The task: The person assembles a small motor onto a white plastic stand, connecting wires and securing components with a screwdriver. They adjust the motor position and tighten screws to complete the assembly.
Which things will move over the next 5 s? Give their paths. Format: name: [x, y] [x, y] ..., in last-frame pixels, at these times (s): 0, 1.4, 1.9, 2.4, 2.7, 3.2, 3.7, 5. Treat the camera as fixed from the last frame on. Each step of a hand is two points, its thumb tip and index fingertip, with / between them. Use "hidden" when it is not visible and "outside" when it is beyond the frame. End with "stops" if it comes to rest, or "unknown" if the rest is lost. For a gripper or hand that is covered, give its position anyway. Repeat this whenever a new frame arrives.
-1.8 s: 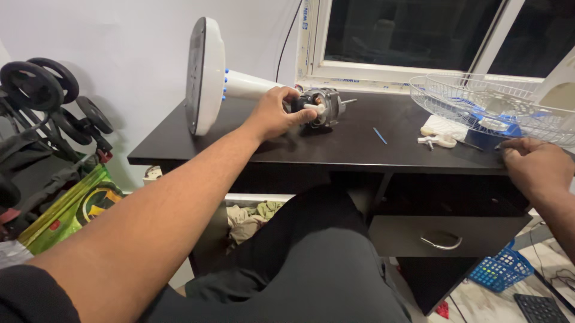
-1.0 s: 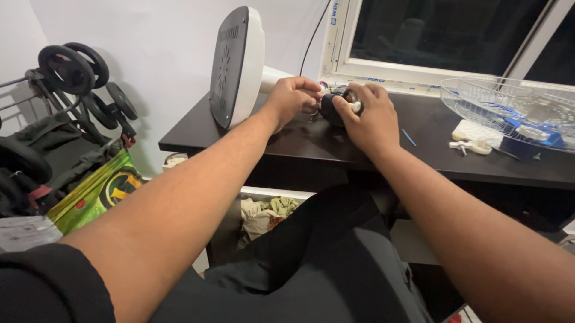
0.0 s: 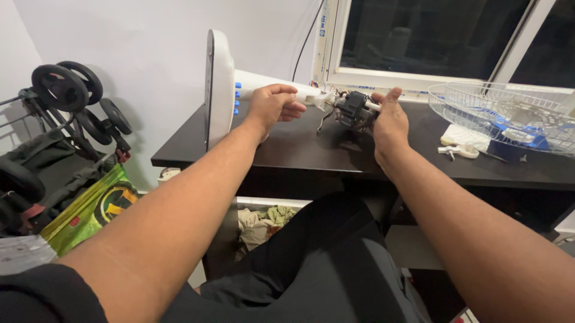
white table fan body with exposed motor: [292, 92] [291, 98] [282, 106] [280, 103] [278, 103] [280, 97] [280, 77] [296, 71]
left hand: [290, 96]/[296, 93] [338, 110]/[343, 107] [329, 110]/[331, 106] [328, 109]/[328, 106] [327, 107]/[330, 106] [331, 111]/[326, 103] [290, 86]/[282, 115] [328, 99]/[326, 99]
right hand: [399, 89]/[371, 97] [407, 103]/[373, 103] [382, 95]/[359, 101] [366, 96]/[361, 101] [326, 122]/[353, 100] [337, 116]/[361, 105] [359, 101]/[353, 112] [352, 111]/[356, 131]

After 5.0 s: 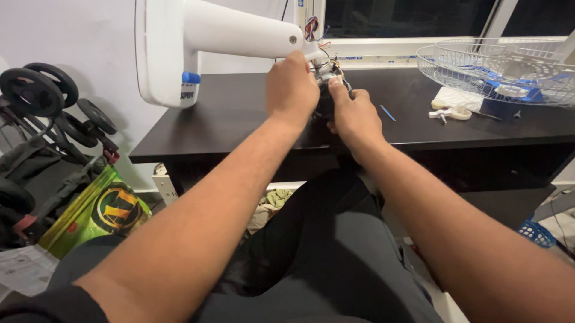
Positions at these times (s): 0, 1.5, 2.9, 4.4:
left hand: [307, 71]/[306, 71] [315, 87]/[315, 74] [314, 78]/[326, 72] [307, 71]/[292, 83]
right hand: [333, 81]/[341, 102] [355, 80]/[337, 100] [351, 83]/[331, 110] [346, 80]/[330, 105]

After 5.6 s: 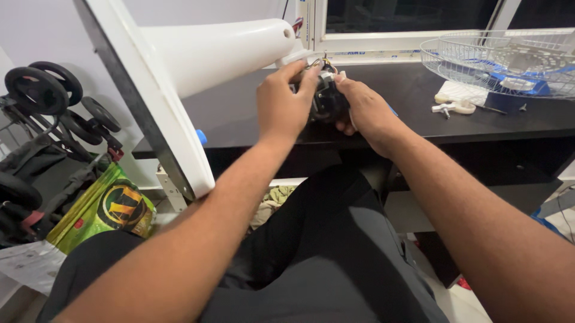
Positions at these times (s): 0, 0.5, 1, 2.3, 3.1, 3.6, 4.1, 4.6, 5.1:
white table fan body with exposed motor: [256, 49] [255, 46] [260, 44] [274, 29] [300, 58] [302, 56] [308, 54] [310, 57] [313, 55]
left hand: [317, 68]/[306, 60] [287, 74]/[284, 79] [297, 68]/[307, 64] outside/[257, 10] outside/[307, 27] [326, 10]/outside [328, 73]/[343, 68] [314, 83]/[332, 74] [333, 75]/[338, 67]
right hand: [344, 78]/[331, 98] [352, 74]/[333, 106] [353, 73]/[334, 105] [346, 84]/[334, 90] [339, 88]/[319, 97] [342, 80]/[319, 96] [348, 74]/[330, 109] [350, 72]/[334, 111] [355, 68]/[331, 98]

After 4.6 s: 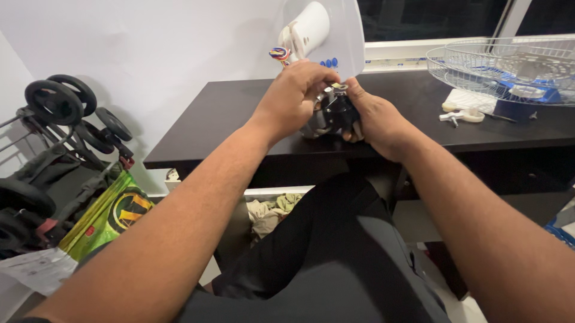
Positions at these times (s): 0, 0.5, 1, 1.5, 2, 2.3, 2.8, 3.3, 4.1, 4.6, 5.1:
round white plastic crank disc: [473, 116] [473, 116] [473, 116] [473, 116] [473, 116] [473, 116] [465, 118] [346, 88] stops
left hand: [316, 90]/[334, 81] [335, 82]/[339, 74] [332, 81]/[337, 71] [320, 86]/[331, 75] [346, 86]/[335, 82] [337, 85]/[337, 77] [340, 96]/[331, 83] [338, 95]/[331, 78] [334, 89]/[331, 70] [338, 94]/[330, 78] [327, 94]/[323, 76]
right hand: [351, 78]/[336, 116] [356, 74]/[334, 104] [330, 113]/[339, 94] [334, 111]/[338, 97] [352, 108]/[357, 89] [486, 108]/[484, 93] [459, 120]/[473, 109] [344, 94]/[356, 73] [335, 91]/[353, 71] [338, 94]/[351, 76] [337, 93]/[353, 76]

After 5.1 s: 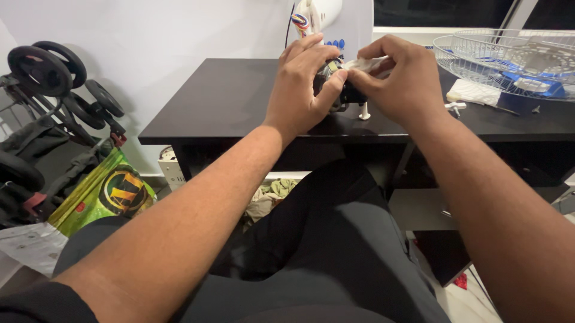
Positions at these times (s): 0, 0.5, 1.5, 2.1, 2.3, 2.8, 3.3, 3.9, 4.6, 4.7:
round white plastic crank disc: [361, 66] [359, 66] [360, 65] [357, 71] [355, 73] [357, 67] [357, 67] [369, 55] [354, 67] [357, 64]
right hand: [349, 75]/[366, 59] [350, 77]/[366, 60] [368, 57]/[365, 60] [367, 65]/[357, 64] [361, 64]/[355, 67] [343, 79]/[357, 66] [342, 78]/[355, 65] [367, 66]/[376, 32] [350, 70]/[355, 60] [346, 73]/[357, 52]

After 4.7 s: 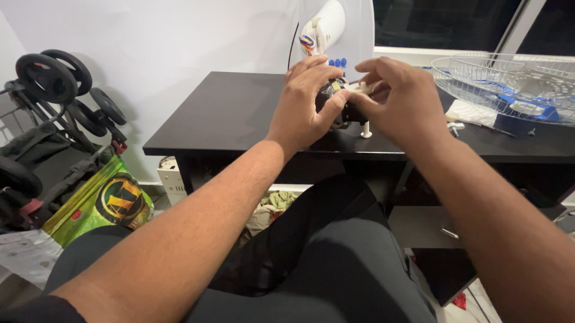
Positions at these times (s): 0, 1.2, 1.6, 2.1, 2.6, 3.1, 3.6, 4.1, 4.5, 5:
white table fan body with exposed motor: [329, 57] [334, 65] [334, 64] [330, 70] [332, 75] [332, 71] [331, 71] [328, 70] [313, 66] [292, 61]
round white plastic crank disc: [360, 87] [362, 99] [362, 99] [362, 99] [362, 99] [362, 99] [359, 103] [365, 103] [364, 102] [358, 101]
small metal screw: [532, 131] [532, 131] [532, 131] [538, 139] [541, 138] [544, 138] hidden hidden hidden [362, 94]
left hand: [342, 94]/[339, 76] [350, 100]/[334, 95] [350, 98]/[341, 90] [304, 57]/[288, 61] [323, 63]/[321, 78] [323, 71]/[331, 84] [337, 120]/[323, 86] [351, 125]/[341, 90] [350, 121]/[331, 84] [346, 120]/[330, 76]
right hand: [350, 94]/[360, 74] [546, 139]/[546, 136] [530, 139]/[537, 134] [533, 136]/[538, 132] [536, 141]/[543, 135] [538, 142]/[547, 138] [546, 143]/[552, 140] [540, 140]/[541, 144] [463, 99]/[462, 104] [367, 87]/[368, 90]

